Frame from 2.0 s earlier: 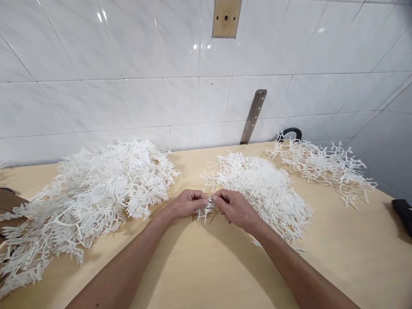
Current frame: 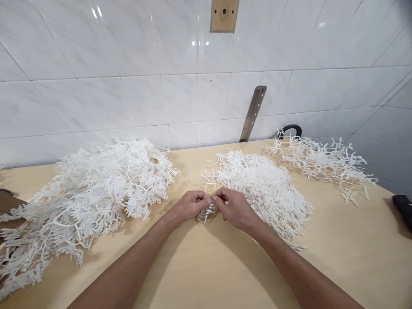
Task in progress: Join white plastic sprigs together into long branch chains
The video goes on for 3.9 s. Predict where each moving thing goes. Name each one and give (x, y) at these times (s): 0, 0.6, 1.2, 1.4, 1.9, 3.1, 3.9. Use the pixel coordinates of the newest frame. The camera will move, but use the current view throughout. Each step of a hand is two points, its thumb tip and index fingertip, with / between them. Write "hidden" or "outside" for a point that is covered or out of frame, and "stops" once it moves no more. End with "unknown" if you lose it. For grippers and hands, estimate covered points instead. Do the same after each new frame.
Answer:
right hand: (214, 197)/(214, 202) (222, 191)/(221, 192) (214, 196)/(213, 200) (215, 197)/(214, 201) (217, 199)/(215, 203) (216, 197)/(214, 200) (236, 181)/(236, 183)

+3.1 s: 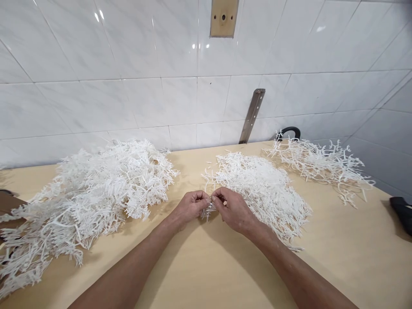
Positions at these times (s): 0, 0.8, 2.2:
right hand: (215, 198)/(213, 201) (236, 182)/(235, 184) (216, 199)/(214, 204)

